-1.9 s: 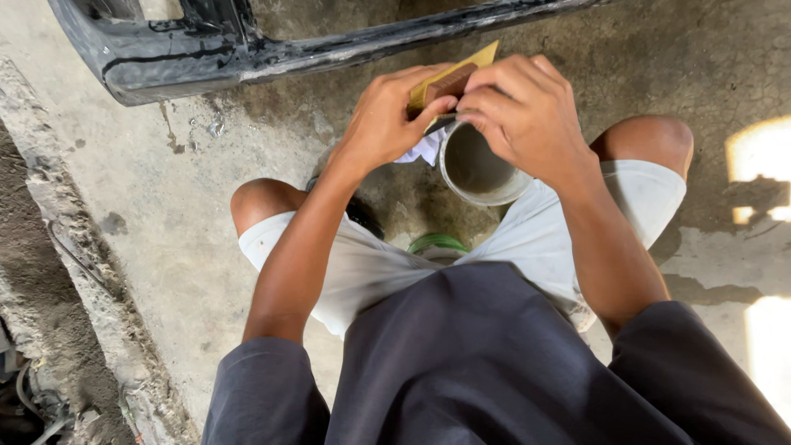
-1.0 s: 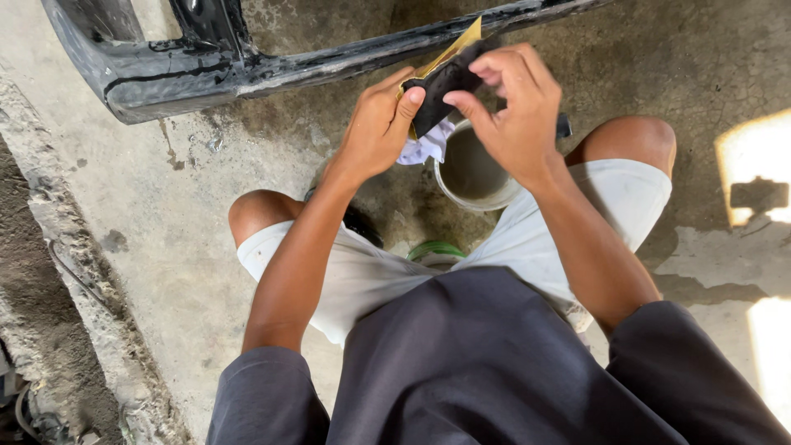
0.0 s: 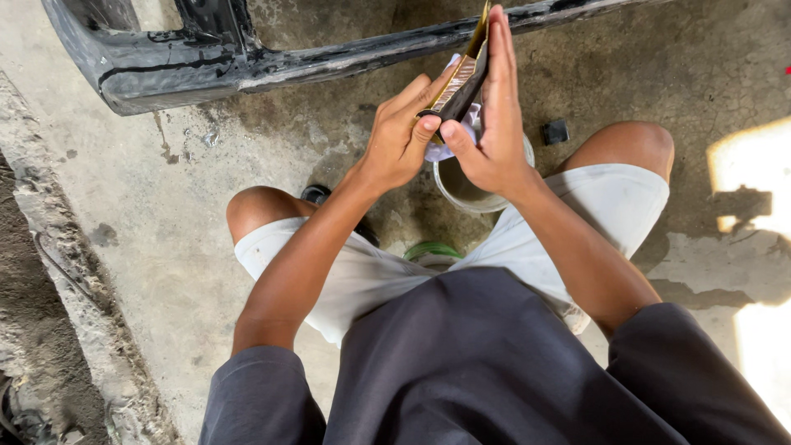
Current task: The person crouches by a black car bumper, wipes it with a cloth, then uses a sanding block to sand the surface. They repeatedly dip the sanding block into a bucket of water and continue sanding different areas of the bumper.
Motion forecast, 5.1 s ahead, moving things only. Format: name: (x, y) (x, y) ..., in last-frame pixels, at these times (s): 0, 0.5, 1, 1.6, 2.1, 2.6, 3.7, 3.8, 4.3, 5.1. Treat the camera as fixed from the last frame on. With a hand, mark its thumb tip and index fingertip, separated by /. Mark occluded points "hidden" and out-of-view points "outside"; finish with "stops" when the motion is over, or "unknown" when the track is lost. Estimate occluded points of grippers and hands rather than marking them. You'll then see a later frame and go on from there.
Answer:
black sandpaper sheet with yellow backing: (463, 84) (471, 79) (468, 87) (463, 69) (463, 66) (460, 73) (439, 81) (424, 58) (459, 52) (432, 119)
brown sanding block: (455, 82) hidden hidden (440, 56) (465, 40) (449, 46) (546, 33) (562, 33) (546, 43) (471, 98)
white cloth: (445, 141) (444, 153) (434, 156) (426, 145) (422, 135) (420, 144) (391, 138) (387, 127) (406, 135) (392, 180)
left hand: (440, 119)/(452, 63) (414, 99)/(437, 71) (404, 96)/(435, 81) (431, 110)/(441, 74) (435, 96)/(439, 66) (402, 78)/(431, 65) (384, 57)/(403, 61) (358, 49)/(381, 43) (398, 71)/(406, 70) (427, 129)/(449, 71)
right hand: (443, 124)/(502, 30) (501, 84)/(477, 63) (509, 91)/(480, 83) (517, 64)/(484, 76) (521, 65)/(516, 3) (553, 44)/(520, 69) (512, 64)/outside (543, 53)/(558, 0) (505, 81)/(558, 10) (452, 138)/(460, 63)

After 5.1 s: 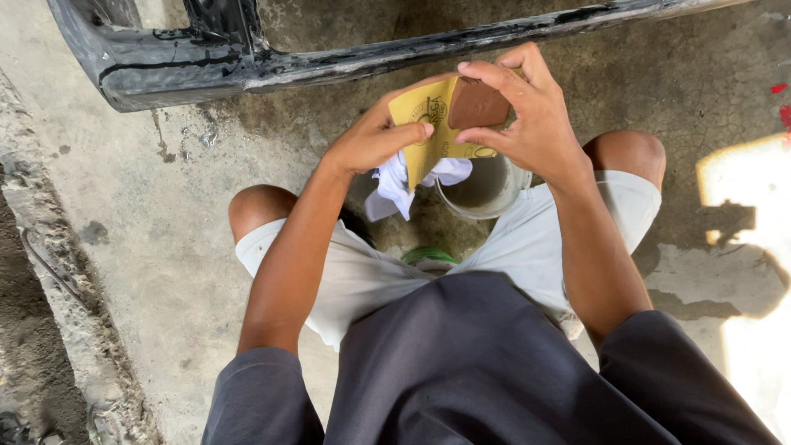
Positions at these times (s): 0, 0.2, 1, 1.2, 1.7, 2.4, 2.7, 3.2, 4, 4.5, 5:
black sandpaper sheet with yellow backing: (438, 124) (436, 123) (431, 67) (458, 68) (458, 62) (440, 51) (429, 58) (424, 58) stops
brown sanding block: (477, 104) (473, 107) (476, 90) (487, 85) (475, 89) (459, 91) (456, 101) (456, 88) (440, 105) (445, 102) (446, 94)
white cloth: (395, 183) (391, 182) (406, 172) (400, 168) (396, 169) (411, 162) (401, 164) (408, 163) (400, 168) (407, 164) (405, 163)
left hand: (432, 133)/(455, 77) (429, 130)/(450, 78) (444, 150)/(448, 86) (430, 141)/(441, 90) (411, 124)/(447, 70) (445, 134)/(445, 72) (446, 130)/(436, 82) (453, 125)/(437, 74) (433, 141)/(433, 81) (453, 123)/(436, 92) (454, 116)/(427, 80)
right hand: (456, 142)/(467, 69) (461, 124)/(469, 66) (481, 92)/(498, 60) (494, 82)/(515, 55) (478, 84)/(509, 61) (455, 100)/(470, 65) (465, 92)/(449, 89) (462, 100)/(456, 53) (456, 133)/(450, 79) (440, 132)/(437, 86) (438, 125)/(470, 39)

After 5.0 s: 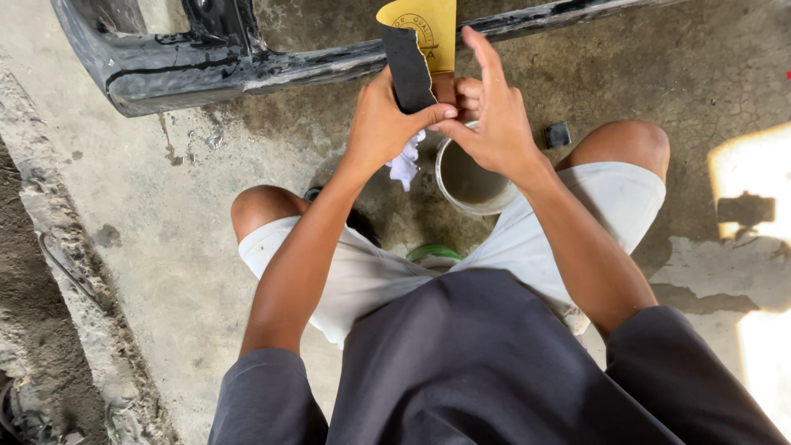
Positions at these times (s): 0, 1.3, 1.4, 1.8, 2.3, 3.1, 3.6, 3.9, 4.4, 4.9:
black sandpaper sheet with yellow backing: (418, 49) (416, 62) (415, 63) (422, 65) (414, 59) (410, 39) (422, 59) (466, 101) (443, 116) (470, 123)
brown sanding block: (444, 90) (451, 99) (451, 101) (459, 100) (454, 86) (430, 85) (485, 57) (469, 87) (463, 97) (476, 80)
white cloth: (405, 161) (403, 163) (406, 164) (412, 166) (405, 158) (413, 155) (393, 165) (403, 185) (395, 178) (414, 186)
left hand: (453, 112)/(425, 77) (439, 107)/(436, 102) (438, 107)/(437, 104) (442, 106)/(437, 88) (416, 83)/(430, 80) (428, 89)/(416, 57) (399, 103)/(413, 84) (436, 137)/(453, 130) (439, 125)/(446, 121) (462, 120)/(466, 89)
right hand: (437, 122)/(466, 34) (443, 132)/(440, 58) (446, 134)/(442, 60) (455, 130)/(464, 121) (452, 111)/(456, 115) (437, 116)/(447, 104) (516, 51)/(504, 44) (489, 77)/(496, 53) (479, 82)/(484, 68) (507, 61)/(501, 53)

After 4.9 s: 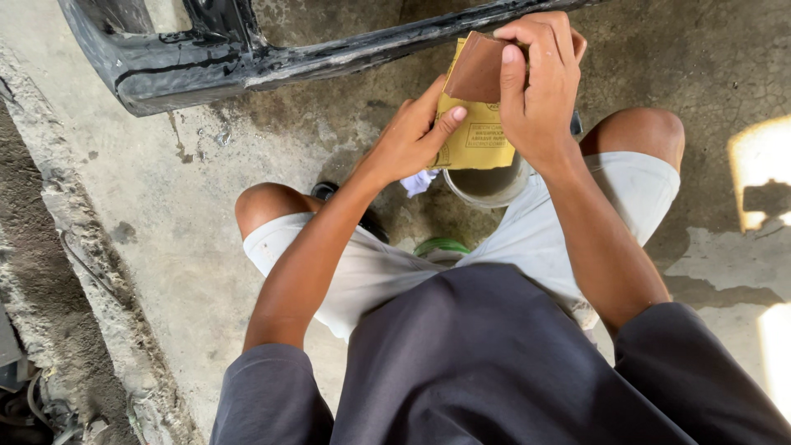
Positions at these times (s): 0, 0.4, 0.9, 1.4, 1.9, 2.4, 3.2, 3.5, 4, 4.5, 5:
black sandpaper sheet with yellow backing: (475, 114) (464, 124) (445, 82) (441, 98) (468, 83) (490, 73) (489, 69) (494, 68) (501, 62) (503, 65) (484, 68)
brown sanding block: (480, 69) (465, 81) (435, 90) (407, 99) (433, 79) (458, 77) (460, 71) (459, 72) (460, 77) (455, 80) (449, 63)
white cloth: (418, 180) (403, 178) (405, 158) (403, 168) (407, 165) (406, 157) (410, 152) (411, 153) (412, 155) (412, 158) (415, 147)
left hand: (466, 112)/(470, 79) (449, 107)/(455, 86) (417, 74)/(435, 62) (440, 109)/(438, 76) (454, 119)/(438, 44) (442, 106)/(440, 34) (445, 95)/(444, 48) (443, 97)/(444, 52) (444, 103)/(446, 54) (445, 106)/(449, 51) (431, 77)/(433, 40)
right hand: (511, 48)/(505, 41) (486, 69)/(488, 50) (448, 121)/(448, 99) (450, 142)/(454, 114) (457, 119)/(473, 84) (484, 86)/(512, 48) (460, 103)/(500, 34) (480, 87)/(499, 38) (475, 90)/(497, 41) (472, 96)/(492, 46) (458, 82)/(500, 18)

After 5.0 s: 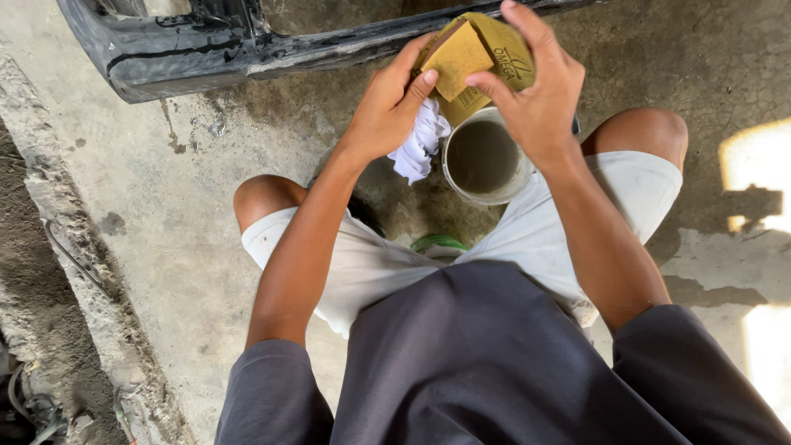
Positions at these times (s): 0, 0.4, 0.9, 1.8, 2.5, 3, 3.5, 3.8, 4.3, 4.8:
black sandpaper sheet with yellow backing: (492, 64) (463, 57) (458, 56) (464, 70) (478, 58) (479, 56) (489, 65) (492, 50) (502, 48) (499, 50)
brown sanding block: (456, 58) (438, 48) (433, 41) (450, 33) (459, 52) (457, 53) (469, 62) stops
white cloth: (419, 142) (429, 139) (424, 143) (421, 145) (419, 149) (433, 144) (435, 149) (433, 148) (427, 150) (424, 151)
left hand: (437, 71)/(440, 34) (431, 64)/(434, 31) (423, 59)/(433, 22) (440, 63)/(426, 43) (446, 66)/(446, 20) (440, 61)/(448, 21) (450, 68)/(456, 25) (444, 64)/(449, 17) (444, 66)/(459, 48) (449, 66)/(452, 76)
right hand: (465, 78)/(511, 13) (470, 81)/(467, 44) (444, 108)/(441, 59) (467, 76)/(488, 37) (453, 91)/(495, 24) (448, 99)/(494, 28) (458, 102)/(473, 42) stops

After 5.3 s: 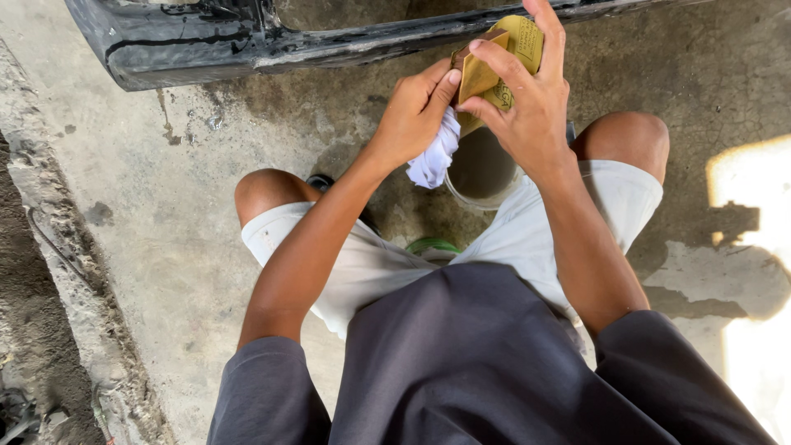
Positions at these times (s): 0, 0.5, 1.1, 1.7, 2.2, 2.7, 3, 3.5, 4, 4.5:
black sandpaper sheet with yellow backing: (509, 62) (502, 65) (455, 46) (470, 62) (483, 74) (475, 102) (465, 96) (459, 98) (457, 112) (457, 109)
brown sanding block: (481, 69) (469, 56) (447, 34) (464, 34) (486, 55) (465, 71) (459, 64) (461, 67) (446, 92) (448, 85)
white cloth: (433, 155) (437, 152) (441, 149) (445, 152) (427, 157) (422, 163) (428, 157) (413, 158) (406, 161) (418, 156)
left hand: (459, 70)/(467, 74) (457, 72)/(458, 58) (442, 64)/(444, 44) (450, 74)/(462, 48) (470, 94)/(471, 55) (475, 125)/(470, 54) (465, 103)/(469, 52) (468, 112)/(468, 63) (468, 121)/(473, 63) (477, 117)/(456, 65)
right hand: (463, 106)/(481, 54) (472, 92)/(515, 31) (460, 94)/(455, 57) (465, 86)/(467, 60) (475, 97)/(497, 74) (480, 114)/(489, 85) (474, 109)/(479, 81) (467, 118)/(481, 88) (462, 128)/(470, 105) (463, 126)/(472, 95)

